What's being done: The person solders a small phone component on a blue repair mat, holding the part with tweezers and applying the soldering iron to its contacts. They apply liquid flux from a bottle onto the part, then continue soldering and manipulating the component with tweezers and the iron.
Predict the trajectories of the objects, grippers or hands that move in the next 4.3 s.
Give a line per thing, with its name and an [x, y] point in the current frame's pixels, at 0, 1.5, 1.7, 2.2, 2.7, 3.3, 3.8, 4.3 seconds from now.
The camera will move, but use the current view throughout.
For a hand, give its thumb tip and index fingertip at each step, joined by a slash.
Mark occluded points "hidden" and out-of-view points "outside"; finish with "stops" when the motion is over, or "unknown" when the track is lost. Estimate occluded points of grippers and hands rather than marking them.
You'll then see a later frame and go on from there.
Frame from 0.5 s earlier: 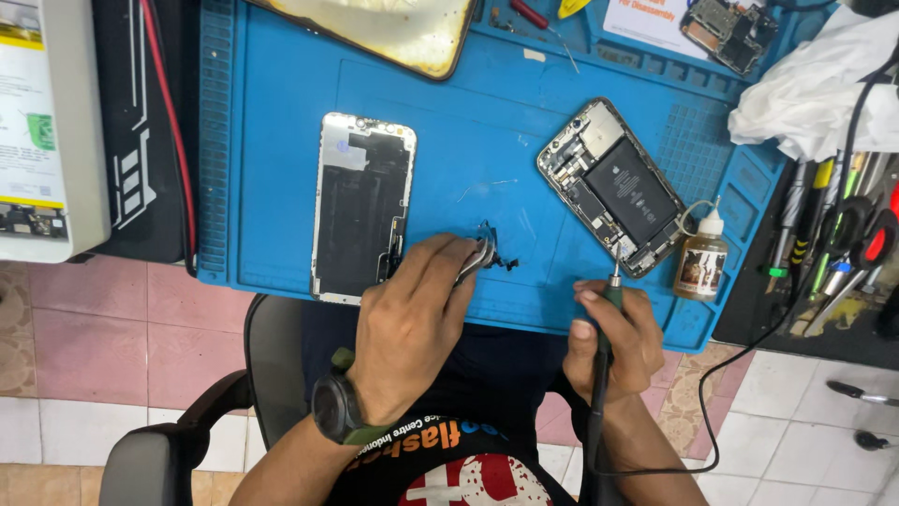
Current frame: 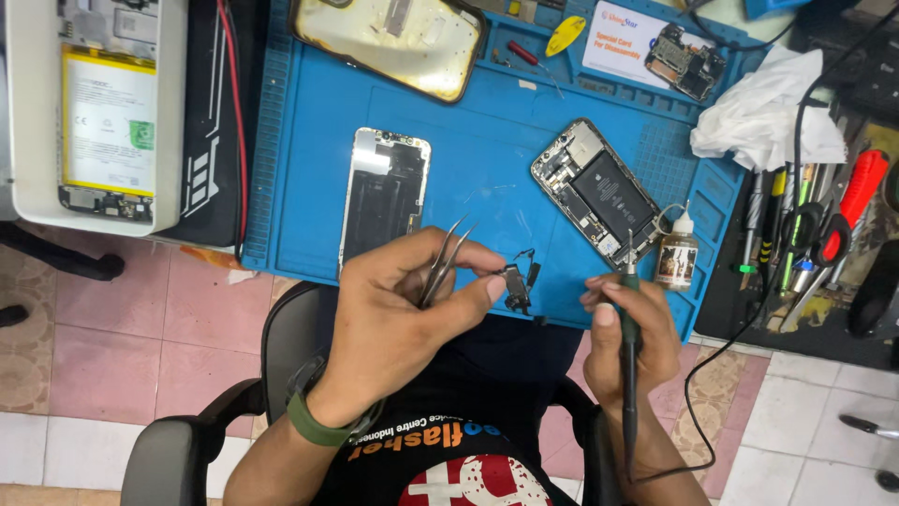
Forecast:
small black phone component with flex cable: [518, 285] [625, 493] [636, 491] [656, 503] outside [633, 505] outside outside
metal tweezers: [442, 266] outside outside outside outside [539, 497] [555, 502] outside
green-handled soldering iron: [629, 344] outside outside outside outside outside outside outside
left hand: [493, 288]/[492, 266] outside outside outside outside outside/[611, 478] outside outside
right hand: [600, 306]/[610, 285] outside/[699, 449] [634, 496]/[694, 445] [644, 484]/[700, 455] [648, 485]/[712, 463] [649, 494]/[716, 469] outside/[729, 488] outside

